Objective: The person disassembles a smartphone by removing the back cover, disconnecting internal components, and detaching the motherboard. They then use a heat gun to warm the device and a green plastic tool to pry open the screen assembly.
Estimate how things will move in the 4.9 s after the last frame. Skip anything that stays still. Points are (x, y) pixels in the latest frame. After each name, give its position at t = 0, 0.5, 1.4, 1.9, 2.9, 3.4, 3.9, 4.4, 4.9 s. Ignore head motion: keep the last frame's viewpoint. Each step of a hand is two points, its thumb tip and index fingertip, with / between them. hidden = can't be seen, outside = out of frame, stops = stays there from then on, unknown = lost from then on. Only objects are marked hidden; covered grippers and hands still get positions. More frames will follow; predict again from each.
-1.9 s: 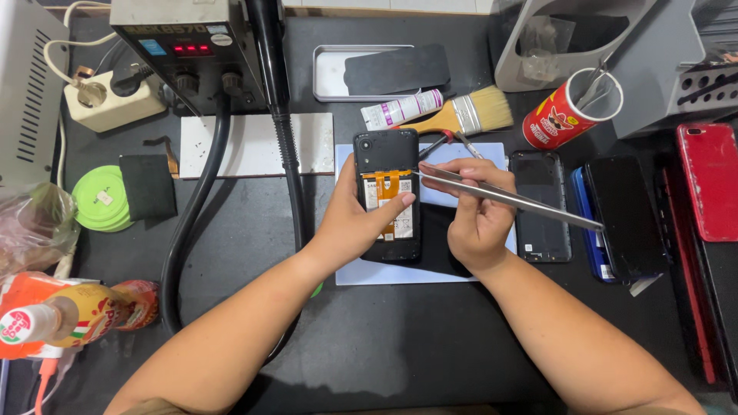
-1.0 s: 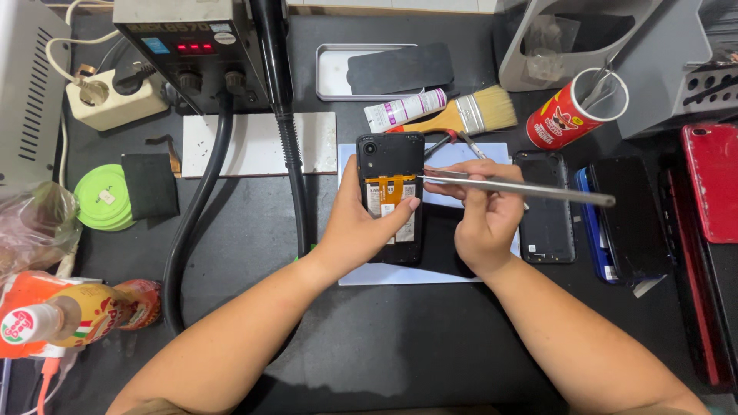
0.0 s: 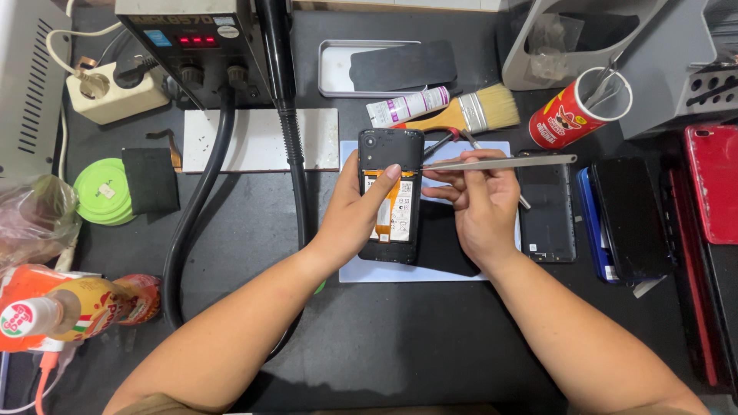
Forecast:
opened black smartphone: (390, 196) (391, 196) (394, 198) (390, 195) (396, 205) (394, 207) (396, 208) stops
long metal tweezers: (499, 164) (514, 177) (521, 175) (539, 177) (502, 192) (486, 198) (476, 217) (481, 208) (507, 176)
black plastic motherboard cover: (391, 149) (393, 150) (399, 154) (394, 152) (406, 161) (406, 164) (409, 165) (413, 162) (419, 164)
left hand: (395, 169)/(394, 151) (397, 171)/(396, 153) (403, 176)/(400, 163) (401, 189)/(394, 162) (407, 199)/(400, 173) (408, 199)/(397, 178) (411, 201)/(398, 178) (412, 203)/(398, 171) (410, 206)/(404, 177)
right hand: (472, 162)/(465, 157) (471, 169)/(471, 160) (484, 167)/(482, 156) (497, 164)/(501, 148) (425, 183)/(449, 159) (417, 189)/(459, 169) (414, 190)/(449, 177) (428, 177)/(461, 174) (429, 176)/(441, 146)

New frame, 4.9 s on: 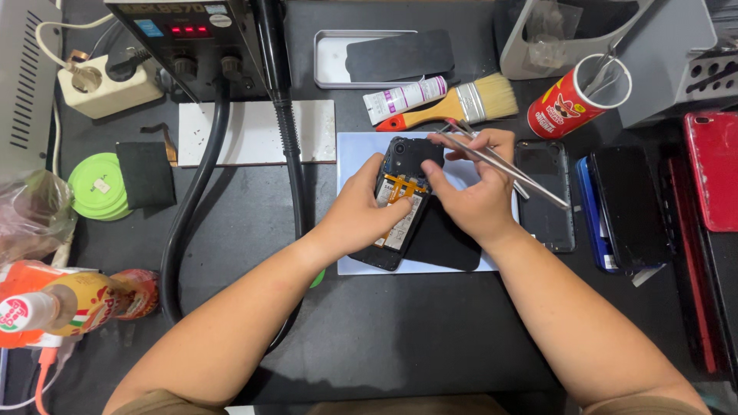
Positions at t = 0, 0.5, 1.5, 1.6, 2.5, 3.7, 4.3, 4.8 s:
opened black smartphone: (398, 204) (376, 180) (364, 171) stops
long metal tweezers: (505, 167) (560, 164) (525, 186) (524, 180) (689, 146) (569, 180) (669, 164) (671, 121)
black plastic motherboard cover: (416, 157) (451, 129) (429, 140) (429, 142) (558, 176) (539, 156) (532, 160) (532, 160)
small black speaker cover: (378, 257) (378, 236) (376, 228) (378, 227) (375, 228) stops
left hand: (408, 200)/(401, 171) (382, 168)/(368, 137) (371, 159)/(361, 138) (371, 159)/(361, 138) (377, 160)/(369, 139) stops
right hand: (427, 169)/(438, 139) (476, 138)/(527, 137) (450, 158)/(495, 154) (450, 160)/(495, 151) (581, 169)/(614, 146) (549, 173)/(570, 161) (657, 153)/(654, 133) (629, 118)/(611, 102)

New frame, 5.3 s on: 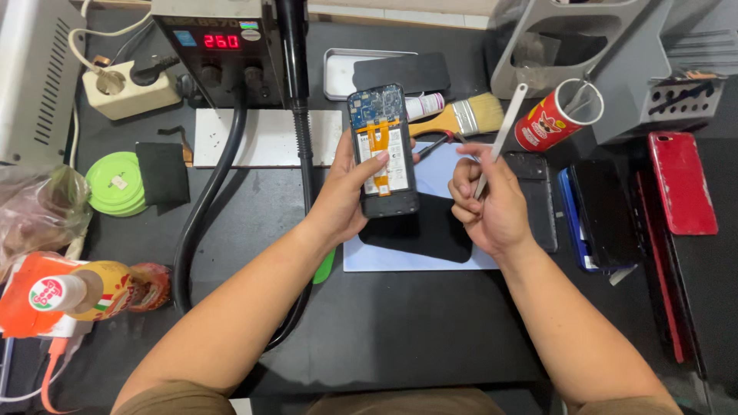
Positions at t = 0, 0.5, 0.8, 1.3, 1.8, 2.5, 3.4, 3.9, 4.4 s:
opened black smartphone: (383, 151) (389, 142) (378, 136) (369, 131) (368, 131) (369, 134) (374, 136) (369, 136) (383, 146)
long metal tweezers: (499, 141) (505, 163) (491, 177) (491, 208) (488, 202) (479, 178) (473, 174) (452, 202) (429, 233)
small black speaker cover: (390, 204) (398, 196) (390, 191) (387, 190) (394, 188) (389, 192) (391, 194) (389, 190) (389, 201)
left hand: (384, 159)/(378, 122) (397, 188)/(377, 116) (392, 173)/(376, 118) (391, 169)/(366, 115) (394, 171)/(357, 112) (392, 171)/(363, 117) (403, 170)/(372, 119) (388, 156)/(364, 120) (367, 146)/(375, 123)
right hand: (489, 152)/(463, 153) (465, 176)/(467, 155) (450, 180)/(452, 172) (439, 199)/(442, 192) (435, 194)/(437, 186) (439, 186)/(438, 179) (439, 184)/(437, 178) (475, 187)/(470, 182) (405, 214)/(412, 191)

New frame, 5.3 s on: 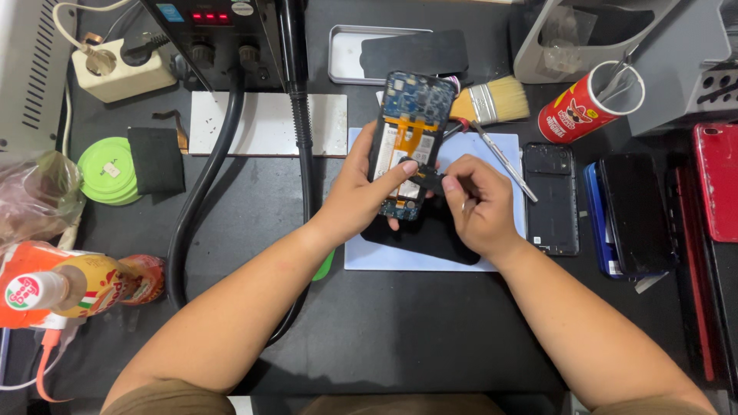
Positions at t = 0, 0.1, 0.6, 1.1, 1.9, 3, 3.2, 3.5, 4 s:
opened black smartphone: (408, 145) (408, 146) (406, 144) (407, 145) (406, 144) (398, 136) (399, 136) (403, 138) (396, 136)
small black speaker cover: (424, 176) (429, 172) (428, 164) (432, 165) (433, 163) (431, 167) (428, 166) (429, 165) (431, 158)
left hand: (411, 167)/(399, 119) (410, 162)/(400, 121) (406, 166)/(394, 116) (404, 166)/(396, 118) (406, 161)/(397, 119) (393, 160)/(380, 110) (394, 160)/(383, 109) (397, 163)/(383, 111) (398, 167)/(379, 111)
right hand: (445, 179)/(448, 183) (435, 192)/(455, 161) (438, 180)/(454, 153) (442, 179)/(458, 156) (442, 180)/(463, 158) (440, 183)/(458, 159) (436, 183)/(455, 158) (437, 181)/(454, 156) (441, 178)/(461, 156)

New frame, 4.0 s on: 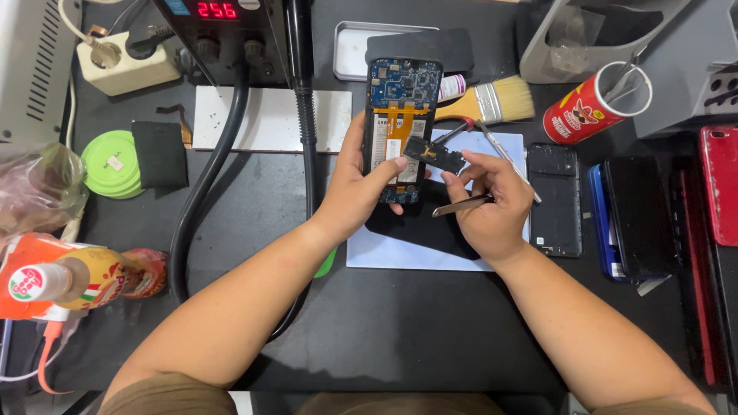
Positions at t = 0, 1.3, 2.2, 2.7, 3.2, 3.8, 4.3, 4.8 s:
opened black smartphone: (400, 131) (411, 135) (408, 133) (408, 134) (410, 138) (418, 138) (410, 157) (449, 136)
long metal tweezers: (465, 204) (621, 189) (603, 147) (546, 155) (549, 172) (548, 190) stops
small black speaker cover: (435, 154) hidden (563, 230) stops
left hand: (402, 163)/(383, 106) (416, 156)/(408, 113) (410, 151)/(406, 111) (407, 150)/(401, 108) (402, 158)/(402, 110) (415, 177)/(403, 111) (400, 163)/(363, 85) (420, 183)/(421, 155)
right hand: (445, 175)/(466, 153) (616, 203)/(618, 183) (612, 171)/(612, 153) (570, 175)/(563, 159) (564, 191)/(563, 172) (431, 187)/(443, 147) (427, 185)/(429, 155) (454, 167)/(464, 136)

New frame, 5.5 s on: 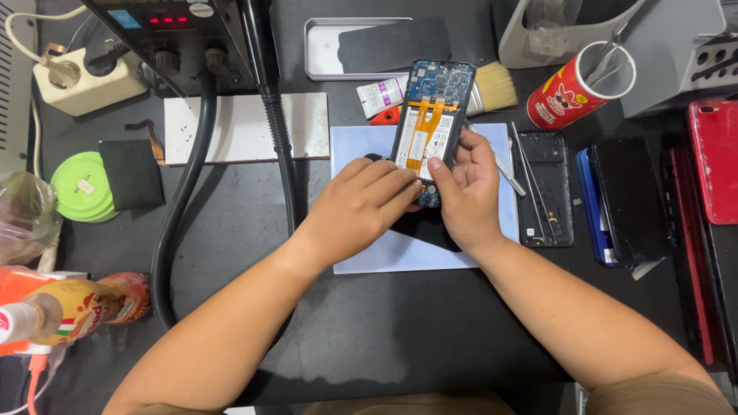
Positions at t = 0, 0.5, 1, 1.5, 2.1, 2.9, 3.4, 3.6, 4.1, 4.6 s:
opened black smartphone: (429, 134) (424, 137) (422, 136) (420, 136) (418, 136) (415, 134) (387, 157) stops
left hand: (409, 209)/(416, 186) (411, 208)/(413, 183) (416, 213)/(414, 188) (418, 211)/(414, 190) (416, 212)/(409, 188) (412, 203)/(379, 112) (377, 160)/(378, 123) (373, 158)/(340, 98) (370, 151)/(349, 107) (373, 155)/(352, 106)
right hand: (433, 162)/(447, 131) (431, 162)/(442, 131) (430, 161)/(438, 131) (429, 161)/(437, 130) (428, 162)/(437, 131) (415, 185)/(441, 131) (414, 180)/(416, 149) (419, 175)/(420, 145) (414, 180)/(407, 149) (416, 182)/(405, 151)

